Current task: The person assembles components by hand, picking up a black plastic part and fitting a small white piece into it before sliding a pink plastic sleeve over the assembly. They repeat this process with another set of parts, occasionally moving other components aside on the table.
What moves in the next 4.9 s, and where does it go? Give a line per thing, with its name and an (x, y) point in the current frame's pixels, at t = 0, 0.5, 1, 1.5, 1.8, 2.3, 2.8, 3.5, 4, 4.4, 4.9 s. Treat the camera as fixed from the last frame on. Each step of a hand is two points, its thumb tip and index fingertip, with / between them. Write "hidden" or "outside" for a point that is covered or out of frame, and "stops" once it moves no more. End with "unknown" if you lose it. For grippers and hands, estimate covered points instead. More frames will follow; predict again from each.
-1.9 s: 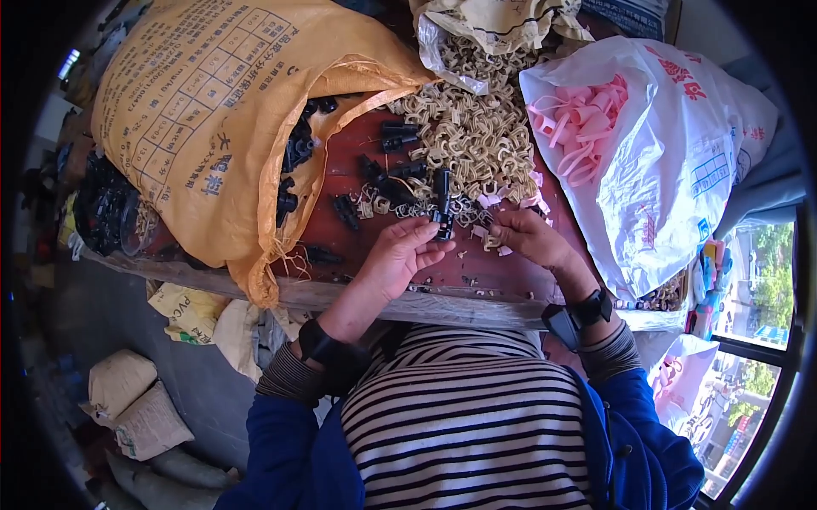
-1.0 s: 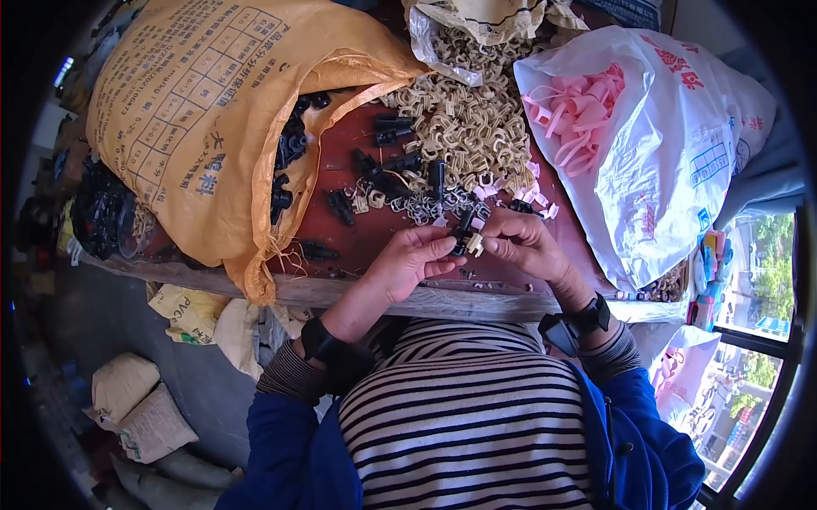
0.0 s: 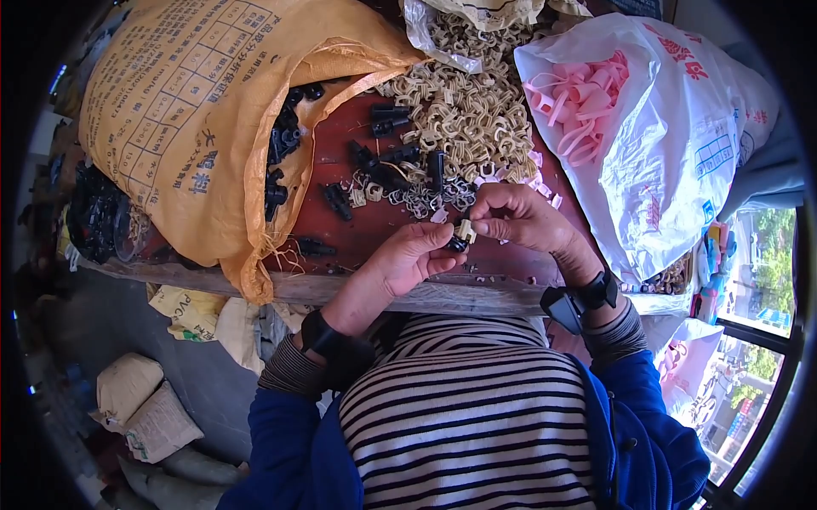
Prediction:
black plastic part: (460, 237) (458, 237) (450, 227) (459, 228) (463, 232) (477, 240) (474, 235) (463, 209) (481, 252) (475, 243) (474, 216)
beige plastic clip: (465, 231) (462, 229) (450, 231) (457, 236) (463, 240) (478, 246) (467, 244) (457, 217) hidden hidden hidden
small pink button piece: hidden hidden (506, 236) (494, 234) (486, 231) (481, 244) (470, 239) (459, 213) hidden hidden hidden
pink plastic sleeve: hidden hidden hidden hidden hidden hidden hidden (554, 166) (523, 260) (517, 253) (513, 250)
left hand: (443, 227)/(459, 230) (442, 227)/(455, 229) (441, 229)/(451, 228) (449, 239)/(456, 232) (456, 243)/(461, 234) (462, 248)/(474, 239) (464, 240)/(476, 239) (450, 213)/(457, 202) (493, 261)/(492, 241) (484, 245)/(485, 228) (501, 225)/(506, 198)
right hand: (476, 232)/(476, 226) (472, 224)/(473, 225) (508, 235)/(513, 228) (505, 239)/(505, 229) (490, 244)/(485, 231) (483, 260)/(491, 236) (541, 166)/(547, 148) (555, 180)/(565, 149) (521, 287)/(512, 242) (511, 280)/(507, 236) (506, 293)/(489, 197)

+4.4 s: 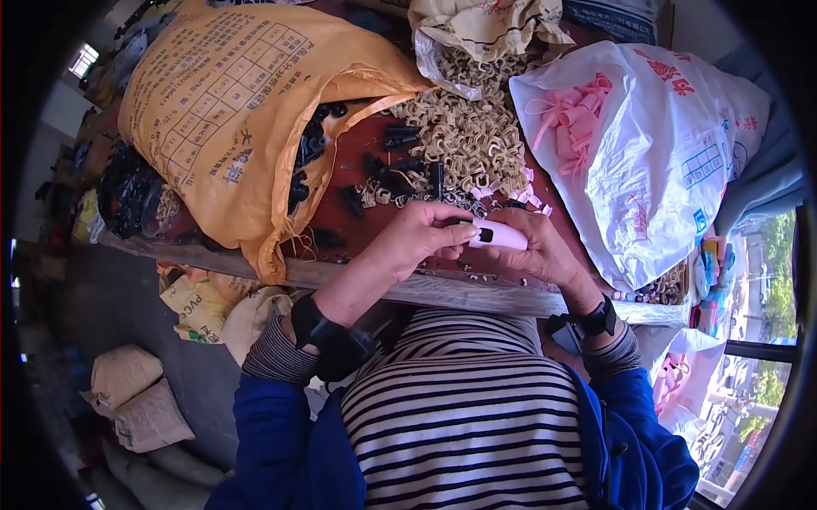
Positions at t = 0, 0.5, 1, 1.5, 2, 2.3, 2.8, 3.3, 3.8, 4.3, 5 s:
black plastic part: (462, 227) (458, 199) (458, 197) hidden hidden hidden hidden hidden hidden hidden hidden
pink plastic sleeve: (498, 236) (491, 226) (481, 225) hidden hidden hidden hidden hidden hidden hidden hidden
black plastic part: (351, 201) (351, 201) (351, 201) (351, 201) (351, 201) (351, 201) (351, 201) (351, 201) (351, 201) (348, 208) (344, 218)
left hand: (468, 226)/(471, 216) (480, 205)/(487, 187) (478, 207)/(482, 188) (459, 207)/(451, 185) (490, 195)/(476, 169) (484, 197)/(474, 168) (507, 229)/(500, 195) (508, 227)/(503, 218) (493, 213)/(492, 206) (355, 195)/(356, 176) (336, 223)/(342, 197)
right hand: (492, 257)/(491, 223) (482, 257)/(470, 183) (463, 246)/(463, 176) (632, 237)/(632, 221) (643, 270)/(655, 253) (404, 282)/(380, 243) (354, 261)/(352, 247) (344, 243)/(346, 232) (365, 294)/(333, 257) (513, 235)/(512, 211) (395, 229)/(401, 219)

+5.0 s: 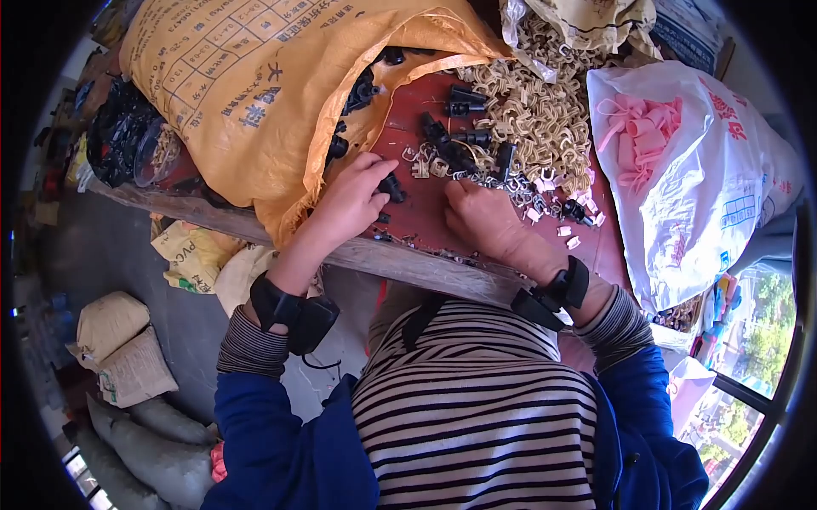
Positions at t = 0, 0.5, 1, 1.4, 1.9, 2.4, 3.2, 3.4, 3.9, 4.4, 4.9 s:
black plastic part: (391, 187) (446, 191) (542, 205) (555, 208) (550, 212) (533, 227) (532, 225) (536, 209) (528, 191) (529, 194) (531, 213)
left hand: (382, 193)/(395, 163) (448, 202)/(449, 187) (531, 215)/(538, 202) (537, 211)/(542, 203) (539, 229)/(542, 213) (529, 227)/(534, 222) (521, 223)/(526, 218) (515, 210)/(525, 207) (518, 184)/(538, 185) (523, 190)/(539, 188) (518, 208)/(526, 210)
right hand: (451, 211)/(459, 200) (485, 219)/(485, 215) (547, 228)/(547, 222) (559, 229)/(561, 215) (544, 240)/(550, 217) (539, 245)/(538, 202) (542, 237)/(540, 205) (548, 231)/(551, 210) (523, 228)/(526, 215) (528, 225)/(531, 217) (544, 232)/(546, 221)

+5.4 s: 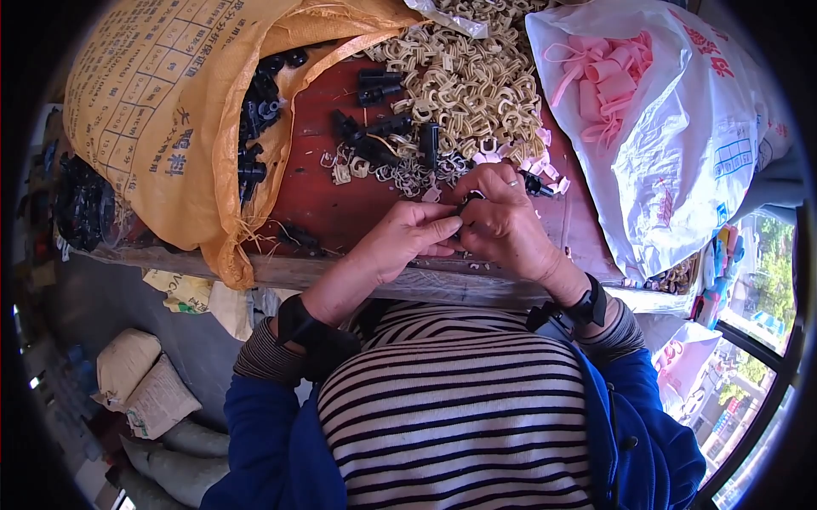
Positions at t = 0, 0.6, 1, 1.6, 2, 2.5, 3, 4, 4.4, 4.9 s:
black plastic part: (465, 210) (434, 202) (427, 197) (426, 187) (437, 185) (436, 181) (434, 179) (441, 192) (428, 182) (430, 182)
beige plastic clip: hidden hidden hidden hidden hidden hidden hidden hidden (471, 161) (473, 191)
left hand: (453, 219)/(464, 218) (420, 204)/(430, 206) (409, 202)/(417, 202) (408, 188)/(418, 184) (417, 193)/(429, 185) (418, 192)/(429, 179) (416, 190)/(427, 180) (424, 198)/(436, 194) (412, 190)/(424, 184) (414, 190)/(425, 182)
right hand: (471, 236)/(468, 223) (483, 180)/(481, 165) (469, 184)/(469, 172) (474, 179)/(479, 184) (459, 206)/(462, 201) (461, 198)/(467, 195) (468, 192)/(472, 187) (465, 194)/(477, 177) (480, 164)/(482, 154) (482, 200)/(484, 189)

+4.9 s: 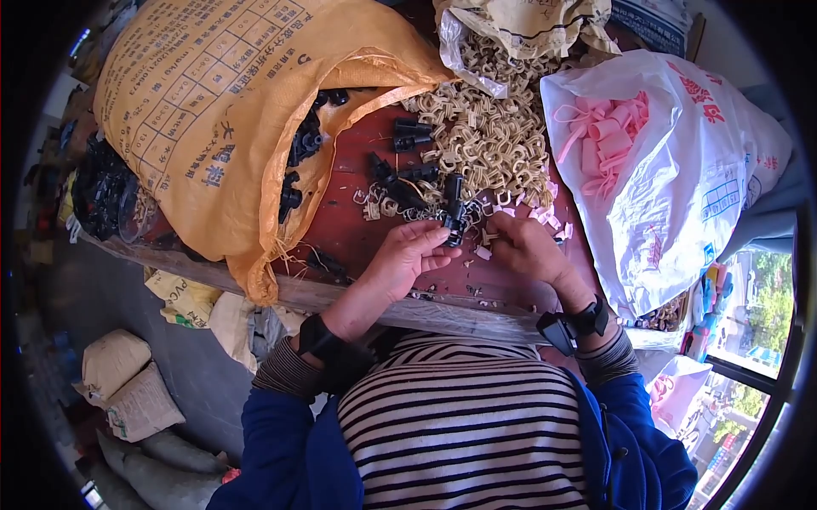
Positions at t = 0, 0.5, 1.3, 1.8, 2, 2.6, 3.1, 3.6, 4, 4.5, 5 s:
black plastic part: (453, 226) (480, 243) (467, 226) (468, 228) (468, 228) (468, 235) (469, 233) (464, 238) (465, 238) (475, 239) (475, 243)
beige plastic clip: (488, 236) (492, 248) (479, 240) (480, 239) (480, 242) (480, 251) (470, 246) (464, 246) (464, 247) (473, 247) (475, 247)
small pink button piece: hidden hidden hidden hidden hidden hidden hidden hidden (560, 236) (514, 232) (481, 239)
left hand: (439, 231)/(448, 225) (462, 251)/(474, 239) (449, 238)/(456, 225) unknown
right hand: (495, 244)/(497, 235) (488, 239)/(488, 251) (486, 228)/(483, 223) (489, 237)/(489, 226) (481, 243)/(483, 231) (484, 241)/(486, 234) (484, 241)/(482, 232) (515, 234)/(525, 223) (568, 227)/(569, 222) (522, 235)/(514, 227) (484, 250)/(482, 231)

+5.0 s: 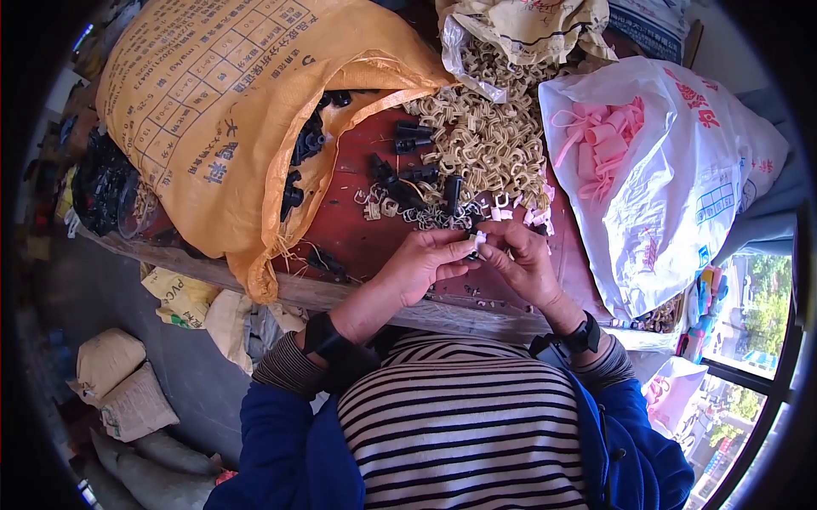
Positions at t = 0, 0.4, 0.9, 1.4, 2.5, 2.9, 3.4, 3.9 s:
black plastic part: (474, 242) (477, 241) (474, 243) (466, 238) (457, 248) (465, 253) (474, 260) (475, 264)
small pink button piece: (480, 238) (472, 241) (471, 247) (463, 241) hidden hidden hidden hidden
pink plastic sleeve: hidden hidden hidden (548, 137) (485, 254) (488, 269) (492, 272) (493, 277)
left hand: (464, 242)/(474, 237) (468, 245)/(476, 246) (465, 249)/(472, 237) (456, 245)/(465, 231) (466, 249)/(470, 246) (471, 252)/(479, 243) (487, 274)/(495, 248) (488, 281)/(493, 257)
right hand: (483, 249)/(482, 231) (515, 223)/(520, 201) (593, 152)/(617, 137) (550, 151)/(559, 133) (479, 277)/(475, 240) (481, 299)/(461, 241) (477, 311)/(474, 246) (473, 314)/(478, 255)

